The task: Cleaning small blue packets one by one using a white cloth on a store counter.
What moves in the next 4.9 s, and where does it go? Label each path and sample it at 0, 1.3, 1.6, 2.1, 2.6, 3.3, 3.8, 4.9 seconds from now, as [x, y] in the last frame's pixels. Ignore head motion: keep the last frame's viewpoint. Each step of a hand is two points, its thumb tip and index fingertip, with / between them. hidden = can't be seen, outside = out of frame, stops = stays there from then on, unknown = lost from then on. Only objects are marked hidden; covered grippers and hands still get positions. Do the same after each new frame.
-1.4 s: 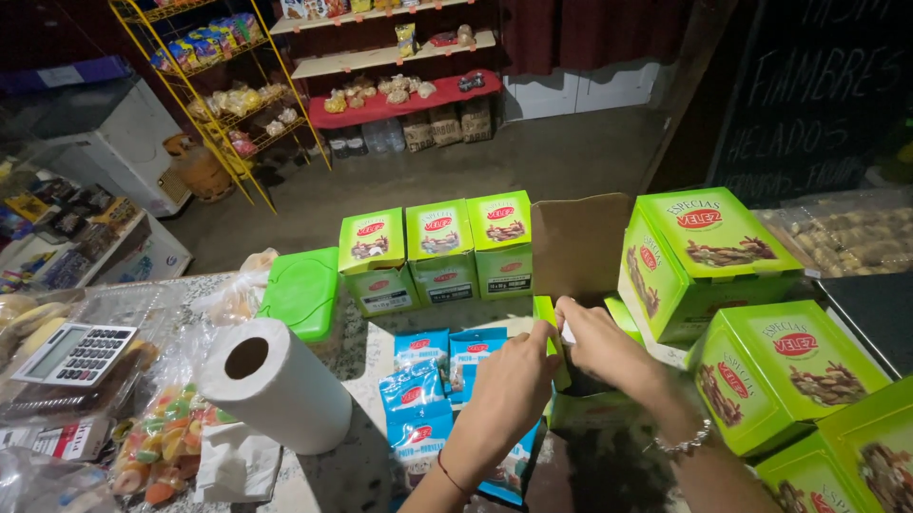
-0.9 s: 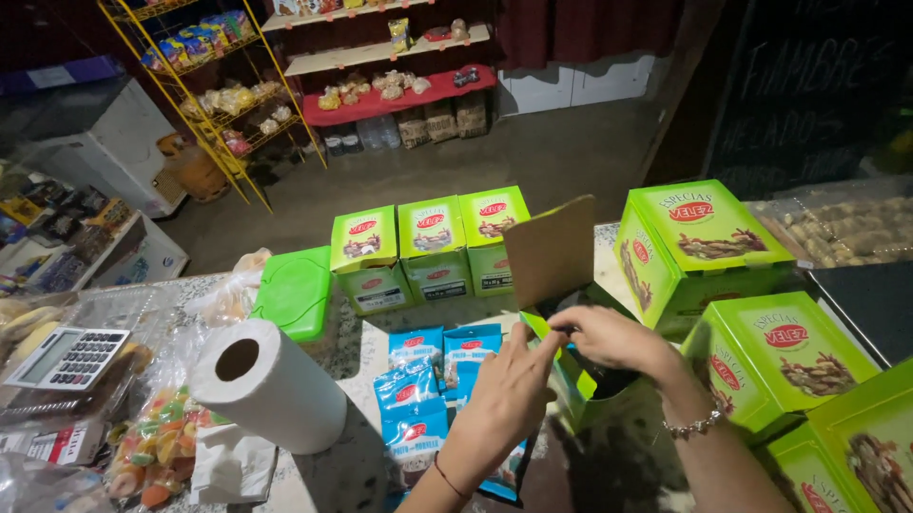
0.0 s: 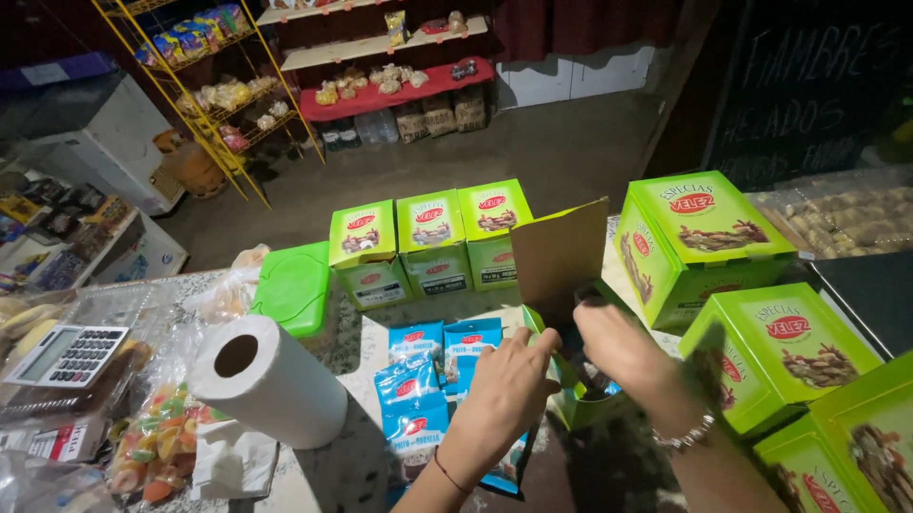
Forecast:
white paper cloth: hidden [582, 256] [546, 276] [551, 363] [574, 270] [514, 287] [516, 288] [559, 247]
small blue packet: [508, 459] [493, 434] [494, 400] [497, 307] [491, 299] [486, 273] [495, 274] [499, 301]
left hand: [554, 385]/[553, 353] [508, 409]/[486, 393] [494, 380]/[481, 379] [477, 294]/[476, 280] [439, 269]/[463, 286] [415, 289]/[499, 270] [422, 286]/[501, 286] [433, 283]/[473, 264]
right hand: [610, 337]/[595, 344] [597, 288]/[568, 262] [530, 317]/[528, 278] [523, 332]/[507, 311] [563, 282]/[565, 246] [494, 353]/[489, 299] [490, 347]/[478, 299] [569, 291]/[583, 273]

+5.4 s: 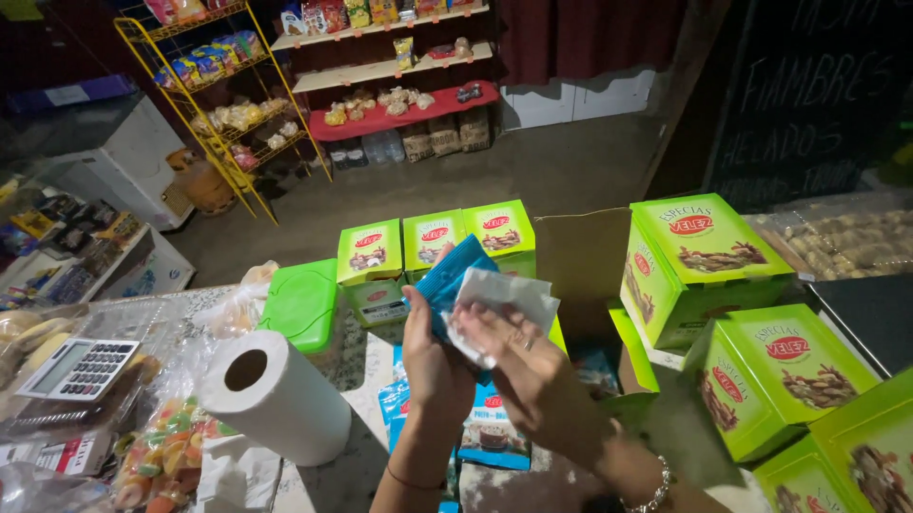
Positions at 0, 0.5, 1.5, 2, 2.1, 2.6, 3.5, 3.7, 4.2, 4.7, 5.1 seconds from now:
white paper cloth: [505, 308] [492, 322] [489, 326] [527, 328] [514, 345] [545, 309] [514, 309] [534, 288] [552, 308] [567, 324] [574, 315]
small blue packet: [465, 292] [461, 290] [445, 292] [450, 294] [451, 294] [452, 297] [503, 292] [484, 300] [479, 298] [506, 275] [491, 296]
left hand: [409, 285]/[459, 251] [402, 283]/[451, 280] [394, 281]/[490, 260] [397, 279]/[478, 252] [397, 281]/[482, 252] [394, 290]/[468, 251] [432, 299]/[531, 276] [442, 301]/[542, 273] [442, 288]/[499, 265] [480, 284]/[460, 244] [470, 290]/[482, 271]
right hand: [493, 359]/[470, 319] [478, 371]/[451, 336] [485, 375]/[453, 342] [517, 380]/[491, 343] [485, 374]/[477, 351] [526, 332]/[508, 327] [480, 433]/[474, 308] [495, 399]/[501, 273] [492, 370]/[483, 314] [525, 302]/[536, 300] [549, 301]/[550, 288]

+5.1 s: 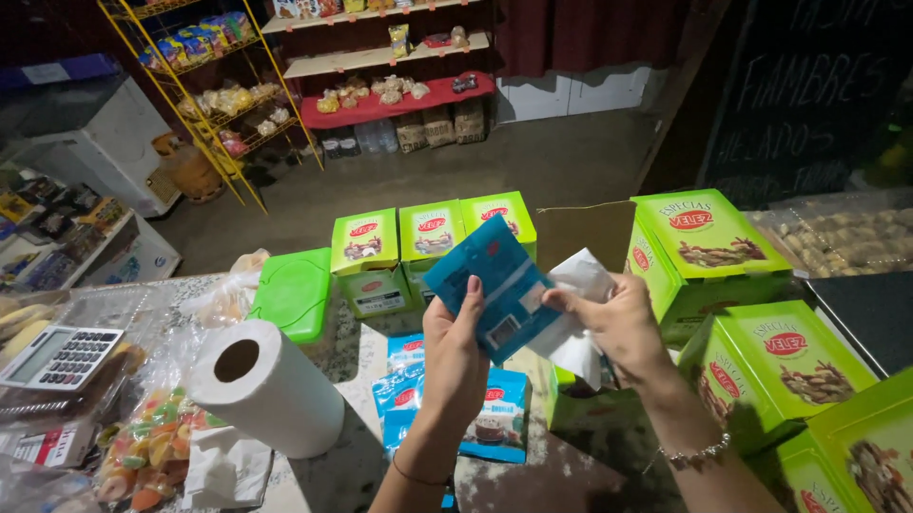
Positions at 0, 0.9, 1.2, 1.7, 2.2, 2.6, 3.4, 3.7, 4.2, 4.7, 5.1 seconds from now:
white paper cloth: [576, 311] [552, 282] [525, 302] [556, 270] [526, 287] [503, 307] [520, 285] [492, 322] [559, 261] [492, 338] [550, 287]
small blue packet: [494, 289] [511, 320] [513, 319] [516, 317] [491, 287] [493, 278] [471, 287] [463, 278] [456, 282] [455, 278] [457, 285]
left hand: [473, 283]/[485, 264] [536, 310]/[540, 293] [542, 331]/[538, 311] [527, 304]/[535, 287] [468, 284]/[510, 272] [450, 278]/[490, 296] [425, 278]/[476, 251] [407, 274]/[458, 284] [413, 263]/[454, 264] [425, 270]/[461, 306] [429, 274]/[461, 257]
right hand: [551, 296]/[552, 283] [540, 330]/[518, 282] [531, 341]/[497, 310] [561, 305]/[537, 258] [527, 329]/[513, 279] [501, 355]/[466, 325] [509, 327]/[492, 286] [497, 358]/[457, 334] [579, 284]/[559, 247] [481, 375]/[456, 353] [546, 320]/[518, 291]

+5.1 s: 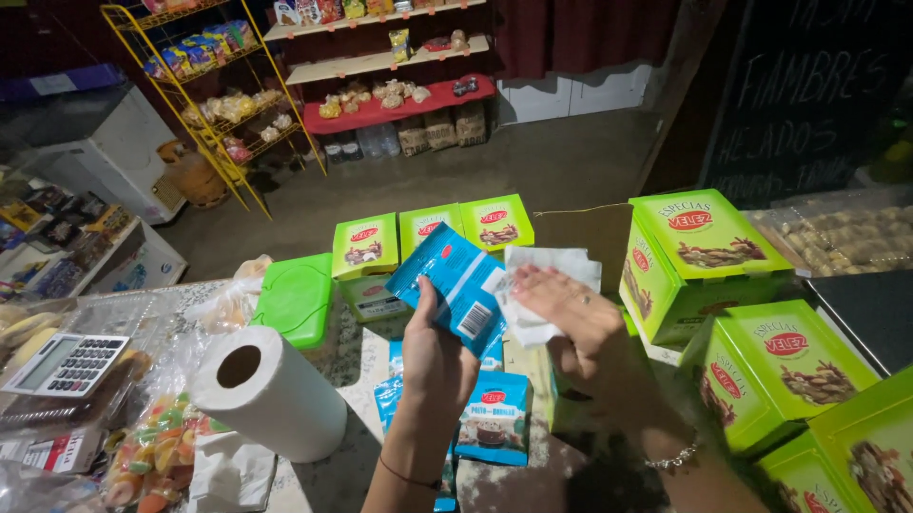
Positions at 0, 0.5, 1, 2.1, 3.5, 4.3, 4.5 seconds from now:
white paper cloth: [545, 288] [580, 266] [542, 316] [576, 315] [581, 304] [558, 297] [562, 288]
small blue packet: [454, 288] [471, 288] [522, 294] [593, 360] [586, 365] hidden hidden
small blue packet: [494, 419] [494, 419] [494, 419] [494, 419] [509, 434] [508, 334] [513, 334]
left hand: [426, 277]/[457, 260] [430, 279]/[455, 259] [454, 297]/[506, 251] [495, 298]/[514, 272] [470, 379]/[477, 385] [462, 295]/[464, 296] [463, 292]/[452, 270]
right hand: [542, 320]/[513, 292] [600, 299]/[579, 256] [503, 345]/[512, 313] [608, 345]/[587, 325] [573, 311]/[574, 281] [568, 279]/[568, 287] [516, 309]/[521, 308]

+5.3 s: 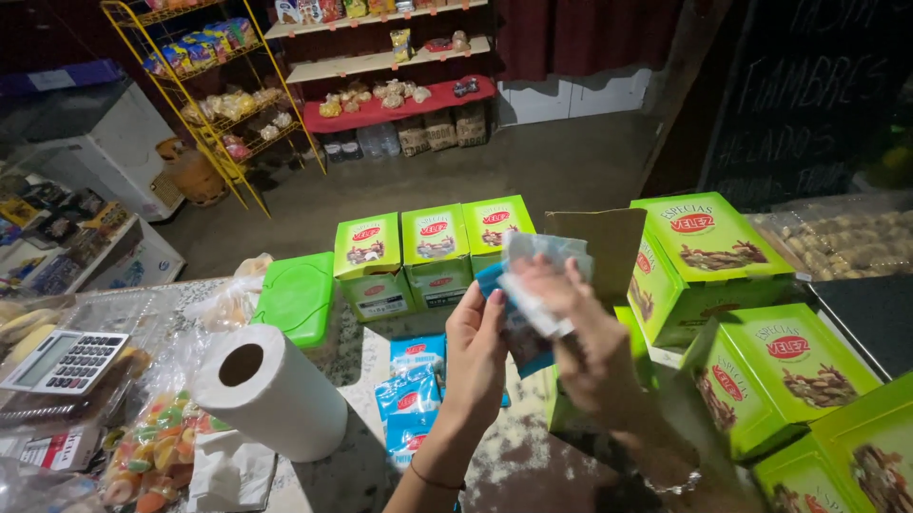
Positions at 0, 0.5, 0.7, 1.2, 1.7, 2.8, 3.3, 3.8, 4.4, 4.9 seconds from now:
white paper cloth: [544, 278] [546, 272] [551, 262] [530, 288] [548, 274] [576, 274] [524, 290] [531, 282] [516, 306] [548, 303]
small blue packet: [516, 322] [519, 324] [532, 319] [522, 316] [516, 317] [524, 316] [489, 316] [485, 311] [472, 306] [480, 301]
left hand: [501, 290]/[517, 294] [520, 298]/[526, 261] [514, 300]/[519, 261] [510, 298]/[518, 263] [500, 298]/[510, 256] [481, 284]/[500, 292] [448, 276]/[505, 284] [426, 279]/[470, 243] [414, 277]/[463, 242] [398, 260]/[458, 257]
right hand: [549, 314]/[530, 288] [535, 315]/[522, 273] [571, 293]/[548, 251] [545, 351]/[524, 329] [554, 316]/[532, 266] [557, 286]/[559, 267] [508, 338]/[486, 310] [525, 329]/[496, 298] [507, 370]/[484, 333] [532, 287]/[525, 289]

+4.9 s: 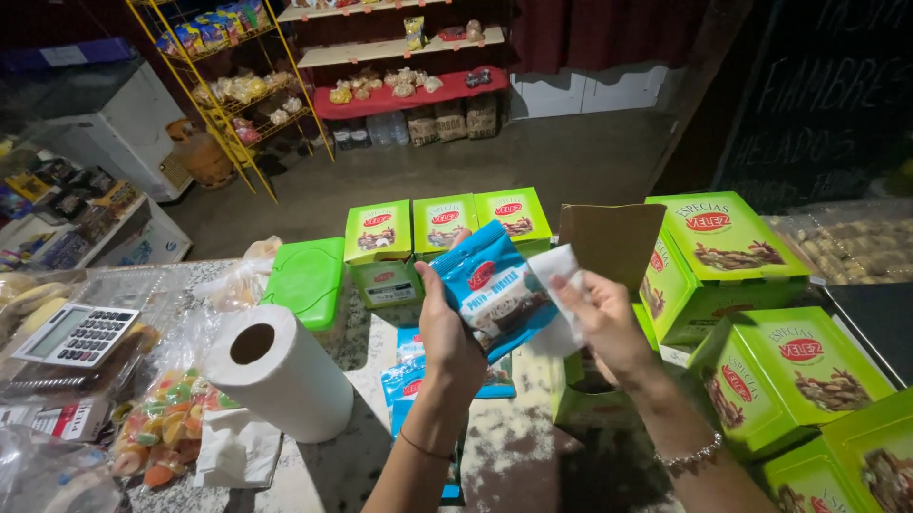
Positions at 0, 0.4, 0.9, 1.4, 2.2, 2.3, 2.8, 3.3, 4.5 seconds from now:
white paper cloth: [559, 296] [563, 339] [531, 293] [535, 277] [504, 311] [504, 311] [514, 321] [563, 282] [573, 304]
small blue packet: [492, 291] [503, 288] [478, 269] [479, 282] [471, 278] [466, 275] [468, 278] [477, 282] [528, 280]
left hand: [411, 246]/[470, 246] [469, 252]/[493, 274] [438, 269]/[503, 262] [428, 269]/[503, 259] [414, 264]/[483, 289] [406, 267]/[431, 267] [409, 267]/[469, 269] [414, 262]/[479, 258] [509, 277]/[468, 231]
right hand: [544, 280]/[536, 281] [537, 287]/[549, 256] [523, 352]/[524, 328] [525, 332]/[519, 323] [492, 373]/[474, 338] [500, 385]/[481, 346] [499, 400]/[480, 360] [545, 334]/[551, 340] [531, 304]/[534, 278]

